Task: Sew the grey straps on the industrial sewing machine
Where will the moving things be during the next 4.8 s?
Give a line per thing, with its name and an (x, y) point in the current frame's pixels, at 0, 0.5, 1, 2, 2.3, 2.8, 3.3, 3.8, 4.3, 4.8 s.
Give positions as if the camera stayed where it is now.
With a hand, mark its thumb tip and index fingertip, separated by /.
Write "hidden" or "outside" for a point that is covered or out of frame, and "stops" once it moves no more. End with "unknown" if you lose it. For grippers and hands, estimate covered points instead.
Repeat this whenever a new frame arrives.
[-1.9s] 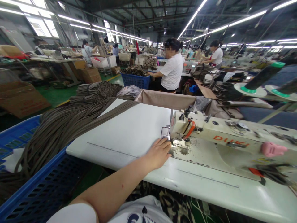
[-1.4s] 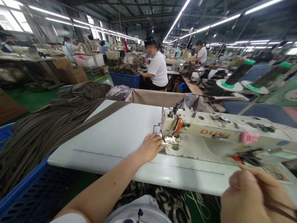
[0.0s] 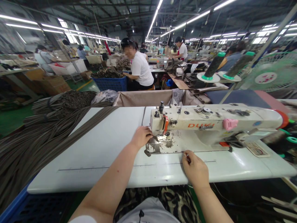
grey strap: (144, 116) (138, 124) (141, 131) (133, 154) (130, 158) (156, 167) (156, 166) (156, 166) (157, 169) (160, 173)
grey strap: hidden hidden hidden hidden hidden hidden outside outside outside (247, 201)
small dark thread snips: (188, 159) (188, 158) (187, 158) (228, 193) outside hidden hidden hidden hidden (266, 209)
left hand: (152, 136)/(152, 135) (150, 140)/(152, 140) (156, 149)/(156, 147) (160, 161)/(162, 152) (161, 161)/(159, 153) (160, 161)/(159, 153) (159, 161)/(158, 152) (159, 160)/(158, 152) (160, 161)/(160, 153) (156, 156)/(160, 153)
right hand: (185, 156)/(184, 154) (185, 155)/(184, 154) (185, 156)/(184, 154) (223, 183)/(212, 183) outside outside outside (253, 220)/outside (291, 221)/(276, 222) (246, 193)/(245, 194)

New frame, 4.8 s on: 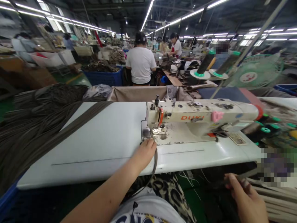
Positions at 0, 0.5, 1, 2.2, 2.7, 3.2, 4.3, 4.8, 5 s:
grey strap: (155, 162) (156, 159) (158, 158) (147, 119) (147, 118) (147, 114) hidden hidden hidden
grey strap: (227, 180) (195, 159) (180, 153) (174, 154) (170, 154) (169, 153) (154, 145) stops
small dark thread snips: (241, 185) (206, 179) (189, 167) (185, 167) (180, 168) (178, 168) (161, 156) stops
left hand: (151, 147)/(155, 145) (153, 147)/(155, 146) (153, 147)/(155, 145) (155, 147)/(155, 145) (150, 143)/(154, 139) (148, 140)/(153, 136) unknown
right hand: (228, 173)/(226, 175) (194, 173)/(192, 172) (179, 165)/(180, 158) (175, 164)/(175, 159) (171, 164)/(171, 159) (170, 163)/(168, 158) (158, 155)/(156, 147) stops

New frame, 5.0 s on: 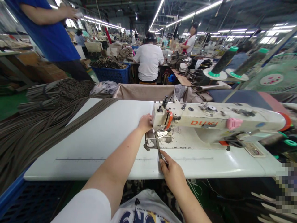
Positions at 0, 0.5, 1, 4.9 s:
grey strap: hidden (152, 119) (143, 110) hidden

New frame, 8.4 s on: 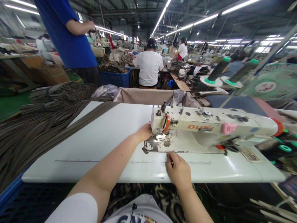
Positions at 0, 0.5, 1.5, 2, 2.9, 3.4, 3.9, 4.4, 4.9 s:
grey strap: (152, 115) (143, 117) (141, 125) (128, 142) (151, 167) (152, 167) (152, 165) (153, 165) (158, 171)
grey strap: hidden hidden hidden hidden hidden outside outside (247, 222) (241, 204)
small dark thread snips: (171, 160) (170, 160) (169, 161) (176, 165) outside hidden hidden hidden (257, 216)
left hand: (156, 129)/(158, 126) (150, 135)/(151, 135) (155, 149)/(155, 147) (153, 159)/(156, 149) (155, 159)/(156, 153) (154, 160)/(156, 154) (155, 157)/(156, 151) (155, 159)/(157, 152) (154, 158)/(158, 154)
right hand: (172, 160)/(168, 154) (171, 160)/(168, 154) (171, 161)/(168, 156) (173, 162)/(169, 157) outside outside unknown

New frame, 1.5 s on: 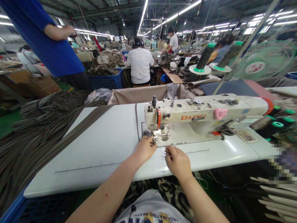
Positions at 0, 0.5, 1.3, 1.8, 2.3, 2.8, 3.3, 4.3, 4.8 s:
grey strap: (137, 124) (127, 143) (152, 163) (153, 162) (153, 161) (154, 161) (159, 165) (158, 161) (160, 160)
grey strap: hidden hidden hidden outside outside (249, 199) (240, 183) (190, 155) (175, 151)
small dark thread snips: (169, 154) (176, 157) outside hidden hidden hidden (255, 192) (199, 171) (182, 158)
left hand: (154, 145)/(154, 143) (153, 155)/(154, 144) (155, 154)/(155, 149) (154, 156)/(156, 149) (155, 153)/(155, 147) (155, 154)/(156, 148) (154, 154)/(158, 149) (154, 149)/(157, 146) (155, 149)/(157, 146)
right hand: (170, 154)/(167, 150) (172, 155)/(168, 150) outside outside unknown

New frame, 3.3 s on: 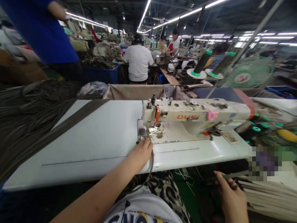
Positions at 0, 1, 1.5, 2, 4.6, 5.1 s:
grey strap: (152, 161) (152, 157) (154, 156) (152, 146) (144, 115) (144, 115)
grey strap: (223, 178) (182, 152) (168, 148) (169, 147) (150, 143) (149, 142)
small dark thread snips: (234, 185) (189, 167) (175, 155) (176, 153) (157, 155) (156, 153)
left hand: (149, 150)/(152, 146) (149, 145)/(151, 143) (149, 146)/(151, 143) (150, 146)/(152, 143) (146, 122)/(148, 117) (146, 120)/(147, 118)
right hand: (217, 171)/(216, 172) (178, 163)/(179, 158) (166, 151)/(167, 147) (167, 149)/(168, 146) (154, 153)/(152, 146) (153, 152)/(151, 145)

